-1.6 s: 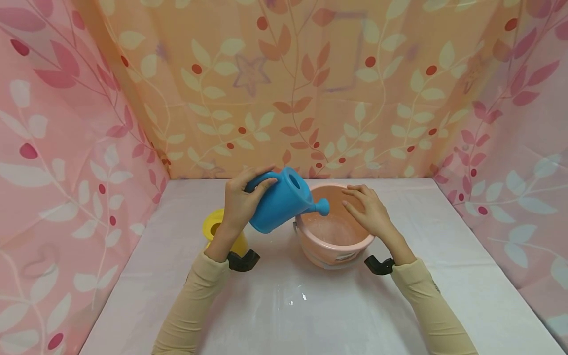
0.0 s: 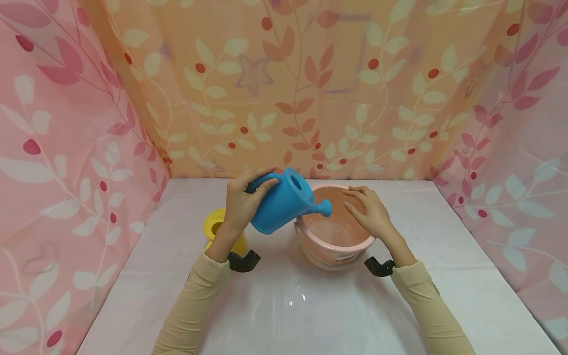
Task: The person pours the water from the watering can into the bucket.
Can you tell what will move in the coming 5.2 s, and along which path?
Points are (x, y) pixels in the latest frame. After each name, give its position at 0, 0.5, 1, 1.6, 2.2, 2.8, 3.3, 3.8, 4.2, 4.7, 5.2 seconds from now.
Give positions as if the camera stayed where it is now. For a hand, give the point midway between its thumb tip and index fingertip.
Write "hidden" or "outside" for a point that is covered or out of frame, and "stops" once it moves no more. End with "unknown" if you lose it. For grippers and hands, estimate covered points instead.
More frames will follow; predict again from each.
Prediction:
left hand: (273, 175) (271, 175) (272, 175) (273, 176) (276, 175) (280, 174) (283, 171) stops

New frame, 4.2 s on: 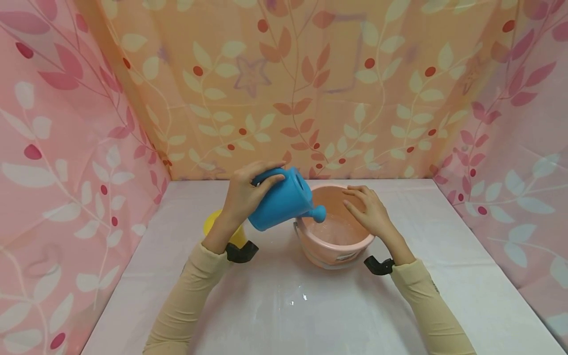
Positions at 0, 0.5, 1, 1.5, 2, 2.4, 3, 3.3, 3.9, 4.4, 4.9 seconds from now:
left hand: (280, 171) (280, 171) (280, 171) (280, 171) (282, 170) (284, 170) (288, 170) (289, 170) (293, 170) (297, 167) (298, 166)

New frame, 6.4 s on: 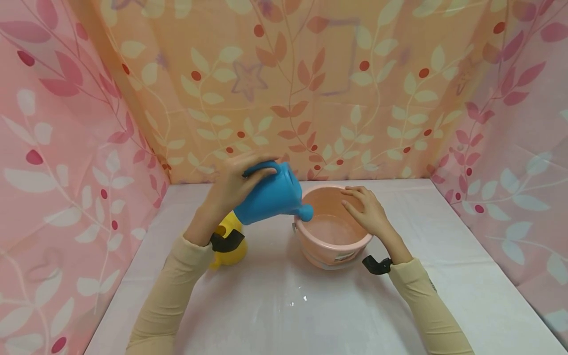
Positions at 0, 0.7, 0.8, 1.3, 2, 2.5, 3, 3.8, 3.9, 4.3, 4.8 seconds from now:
blue watering can: (268, 193) (259, 202) (257, 204) (256, 211) (253, 219) (246, 215) (231, 209) (200, 204) (196, 204) (182, 201) (173, 205)
left hand: (275, 166) (253, 176) (250, 179) (242, 189) (231, 199) (217, 199) (197, 197) (158, 197) (153, 197) (137, 201) (130, 207)

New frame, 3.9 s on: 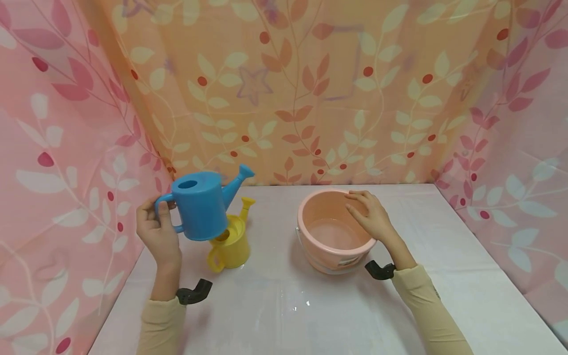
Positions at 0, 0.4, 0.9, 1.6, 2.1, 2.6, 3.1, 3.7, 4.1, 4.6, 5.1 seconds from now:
blue watering can: (201, 206) (187, 204) (179, 207) (180, 210) (184, 213) (188, 214) stops
left hand: (159, 199) (143, 202) (136, 209) (142, 212) (148, 215) (154, 215) (159, 216) (158, 217) (158, 217) (158, 222) (166, 229)

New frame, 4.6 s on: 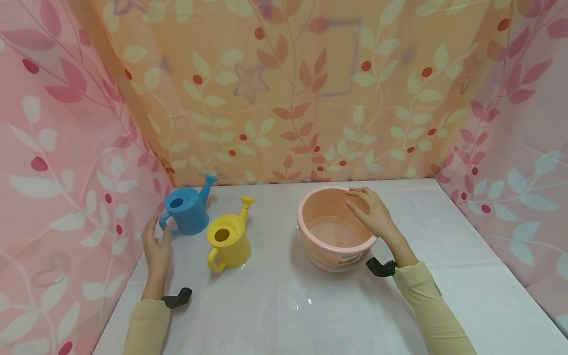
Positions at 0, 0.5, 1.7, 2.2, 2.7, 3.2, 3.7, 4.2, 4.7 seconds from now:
left hand: (157, 223) (164, 230) (199, 250) (207, 255) (214, 255) (216, 254) (211, 253) (207, 247) (210, 246)

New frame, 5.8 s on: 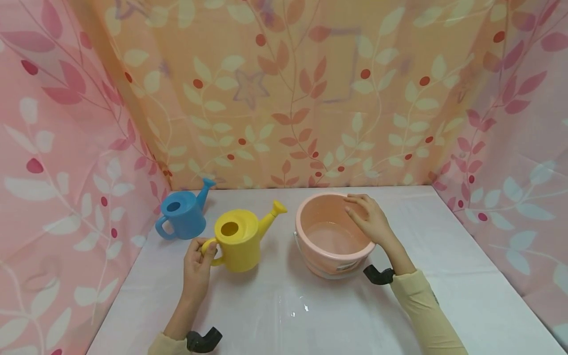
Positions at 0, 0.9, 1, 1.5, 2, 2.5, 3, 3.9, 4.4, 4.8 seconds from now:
yellow watering can: (238, 241) (258, 239) (260, 238) (264, 237) (263, 232) (264, 230) (264, 229) stops
left hand: (212, 245) (231, 238) (233, 237) (237, 231) (237, 226) (239, 222) (240, 219) (241, 216) stops

